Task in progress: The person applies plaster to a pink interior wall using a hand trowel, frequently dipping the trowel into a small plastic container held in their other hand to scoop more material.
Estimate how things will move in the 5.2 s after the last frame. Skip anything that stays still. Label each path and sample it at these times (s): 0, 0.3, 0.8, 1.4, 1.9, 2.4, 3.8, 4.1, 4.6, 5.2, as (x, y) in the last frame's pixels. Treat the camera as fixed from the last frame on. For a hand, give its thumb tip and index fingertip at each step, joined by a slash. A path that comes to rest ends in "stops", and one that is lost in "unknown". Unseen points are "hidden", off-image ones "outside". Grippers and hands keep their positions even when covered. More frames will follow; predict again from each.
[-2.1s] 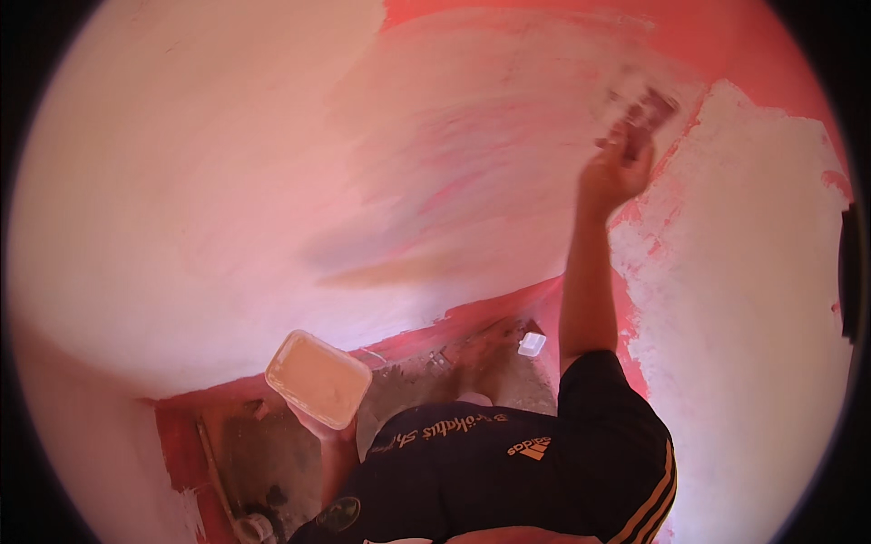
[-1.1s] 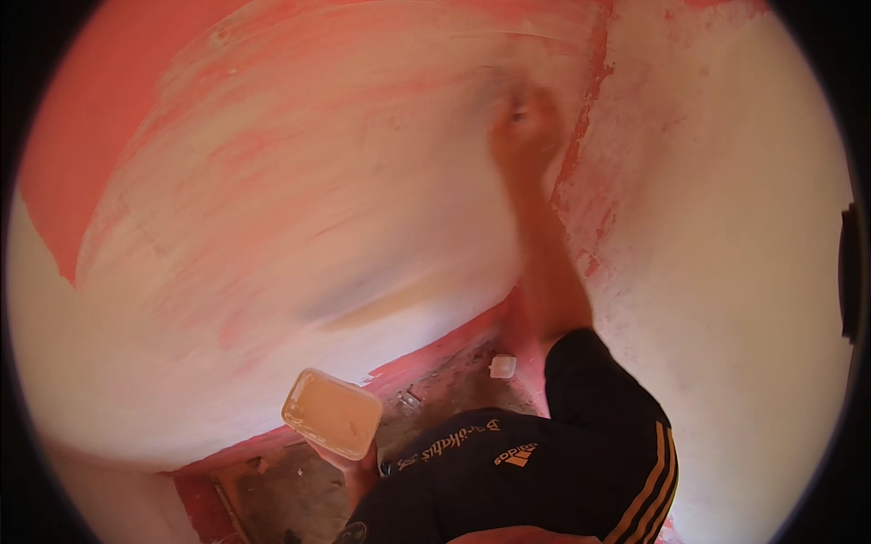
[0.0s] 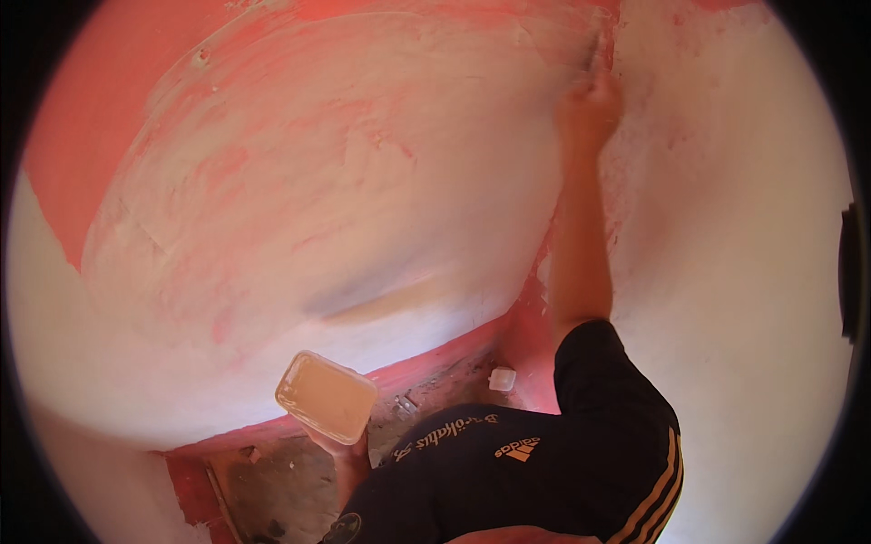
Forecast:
rectangular plastic container of plaster: (327, 397) (334, 415) (318, 449) (219, 476) (182, 482) (177, 474) (180, 466) (185, 472) (231, 469) (337, 458)
flat trowel with dark red grip: (596, 61) (295, 124) (259, 212) (142, 370) (157, 397) (182, 389) (188, 421) (193, 436) (232, 458) (342, 450)
left hand: (303, 409)/(320, 387) (309, 430)/(322, 404) (289, 458)/(301, 431) (200, 482)/(207, 462) (169, 481)/(174, 469) (164, 479)/(167, 465) (169, 466)/(173, 453) (171, 470)/(175, 456) (212, 463)/(219, 452) (307, 456)/(326, 436)
right hand: (581, 79)/(585, 64) (339, 186)/(315, 160) (279, 262)/(244, 239) (164, 392)/(138, 381) (157, 396)/(153, 391) (191, 406)/(191, 400) (196, 431)/(196, 426) (199, 448)/(199, 442) (238, 473)/(232, 442) (351, 456)/(341, 427)

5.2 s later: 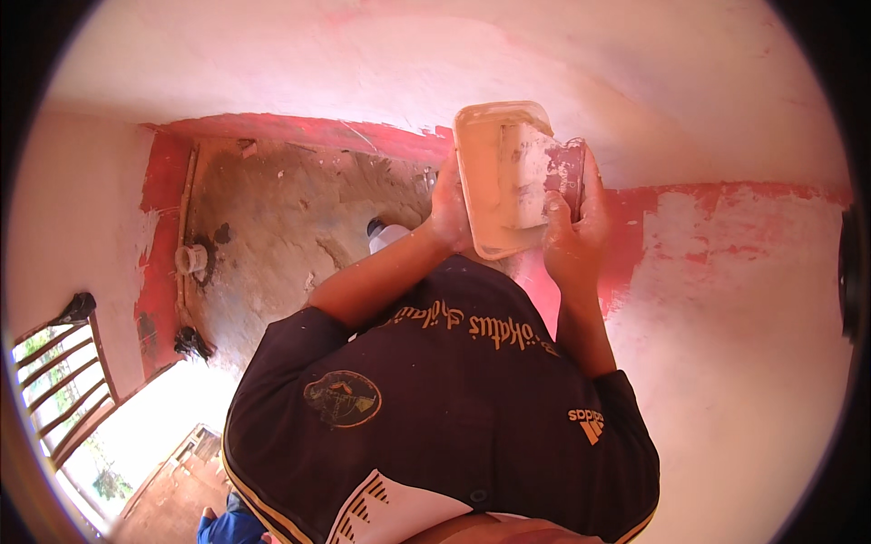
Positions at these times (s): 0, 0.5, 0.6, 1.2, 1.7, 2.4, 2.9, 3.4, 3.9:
rectangular plastic container of plaster: (501, 180) (526, 191) (536, 196) (569, 211) (574, 223) (612, 240) (692, 253) (628, 167) (545, 96)
flat trowel with dark red grip: (543, 175) (547, 182) (556, 188) (606, 213) (604, 227) (695, 241) (787, 254) (809, 187) (655, 71)
left hand: (449, 142)/(510, 137) (482, 152)/(539, 150) (490, 155)/(549, 159) (517, 172)/(583, 165) (522, 182)/(592, 183) (578, 199)/(629, 198) (674, 196)/(716, 217) (568, 93)/(648, 131) (489, 39)/(571, 66)
right hand: (558, 195)/(582, 147) (552, 199)/(568, 147) (561, 203)/(576, 151) (618, 225)/(628, 173) (608, 242)/(619, 188) (713, 260)/(717, 230) (785, 288)/(802, 254) (813, 233)/(824, 200) (677, 113)/(693, 97)

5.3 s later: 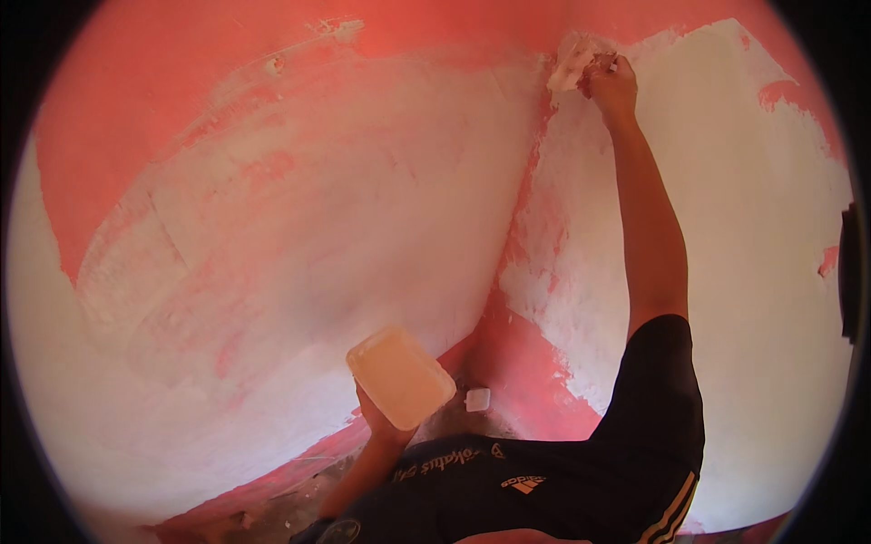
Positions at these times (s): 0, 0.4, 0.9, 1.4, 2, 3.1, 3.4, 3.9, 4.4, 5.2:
rectangular plastic container of plaster: (400, 378) (392, 365) (401, 382) (399, 398) (408, 388) (383, 426) (391, 418) (363, 407) (396, 404) (425, 404)
flat trowel with dark red grip: (578, 64) (513, 22) (499, 46) (525, 58) (576, 80) (480, 161) (502, 180) (286, 287) (500, 202) (423, 255)
left hand: (376, 373)/(387, 350) (389, 363)/(379, 340) (372, 381)/(390, 357) (364, 398)/(382, 374) (375, 385)/(393, 363) (359, 419)/(378, 397) (354, 419)/(379, 395) (350, 409)/(354, 391) (371, 410)/(382, 386) (398, 418)/(402, 391)
right hand: (588, 62)/(588, 60) (517, 16)/(523, 6) (504, 48)/(508, 43) (536, 73)/(537, 78) (565, 88)/(562, 87) (481, 177)/(480, 169) (493, 197)/(488, 190) (332, 295)/(320, 286) (497, 213)/(498, 212) (431, 282)/(431, 271)

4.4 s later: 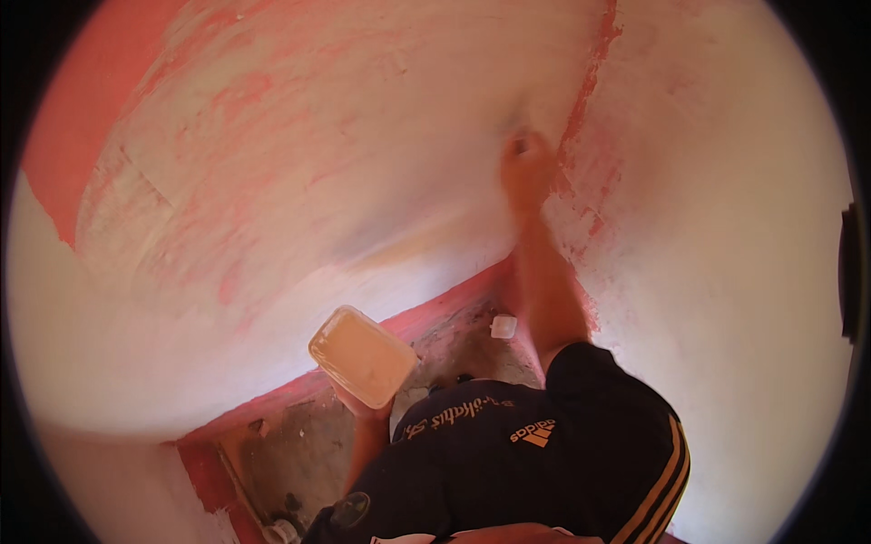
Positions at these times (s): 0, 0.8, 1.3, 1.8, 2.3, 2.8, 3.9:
rectangular plastic container of plaster: (362, 358) (396, 361) (290, 413) (218, 438) (192, 452) (193, 466) (197, 451)
flat trowel with dark red grip: (523, 122) (399, 188) (432, 126) (166, 303) (108, 392) (114, 391) (274, 300)
left hand: (333, 362)/(350, 335) (362, 374)/(373, 342) (264, 420)/(272, 392) (198, 440)/(205, 420) (178, 456)/(181, 441) (179, 468)/(182, 454) (184, 456)/(187, 440)
right hand: (516, 136)/(519, 136) (409, 222)/(408, 209) (422, 150)/(419, 150) (175, 321)/(176, 315) (127, 401)/(116, 397) (133, 398)/(119, 397) (261, 301)/(274, 298)

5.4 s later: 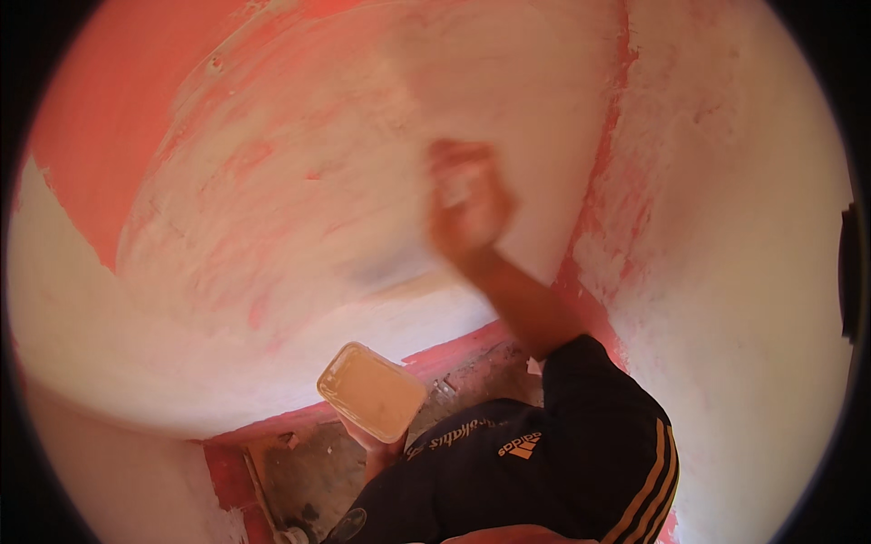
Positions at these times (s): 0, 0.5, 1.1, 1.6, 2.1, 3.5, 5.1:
rectangular plastic container of plaster: (372, 392) (402, 376) (294, 420) (218, 429) (196, 430) (243, 412) (312, 391)
flat trowel with dark red grip: (446, 139) (380, 122) (230, 229) (235, 304) (127, 372) (156, 298) (253, 252)
left hand: (339, 399)/(358, 378) (367, 387)/(388, 365) (270, 421)/(283, 404) (202, 429)/(209, 416) (185, 430)/(189, 418) (224, 416)/(236, 400) (286, 395)/(303, 376)
right hand: (442, 163)/(443, 175) (419, 155)/(424, 166) (242, 256)/(231, 242) (232, 300)/(235, 302) (143, 375)/(139, 375) (184, 313)/(184, 318) (290, 279)/(286, 271)

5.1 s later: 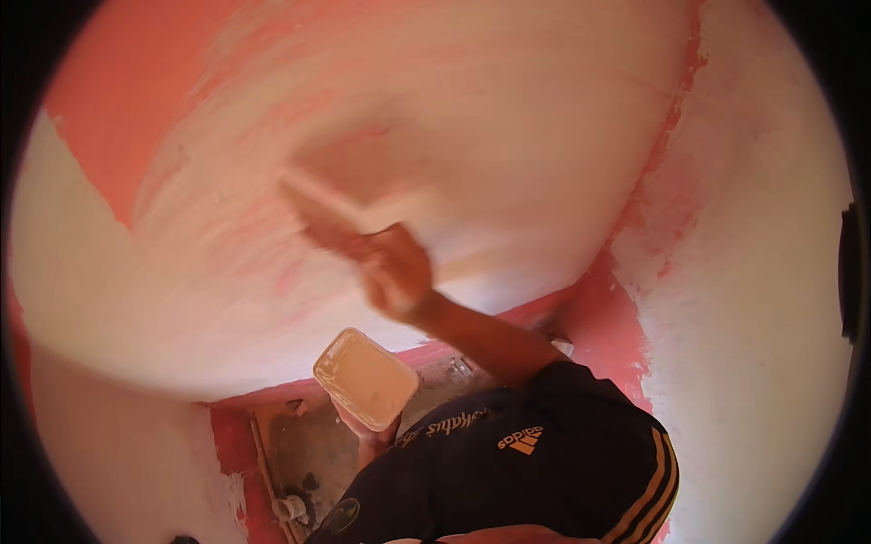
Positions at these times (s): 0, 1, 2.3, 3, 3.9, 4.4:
rectangular plastic container of plaster: (365, 378) (219, 422) (378, 355) hidden (350, 366) (239, 420)
flat trowel with dark red grip: (327, 218) (186, 324) (684, 114) (689, 103) (611, 129) (165, 341)
left hand: (334, 383)/(355, 361) (205, 424)/(211, 412) (348, 354)/(370, 336) unknown
right hand: (372, 253)/(372, 244) (195, 333)/(200, 335) (674, 129)/(673, 134) (675, 123)/(673, 127) (597, 146)/(600, 141) (191, 359)/(177, 354)

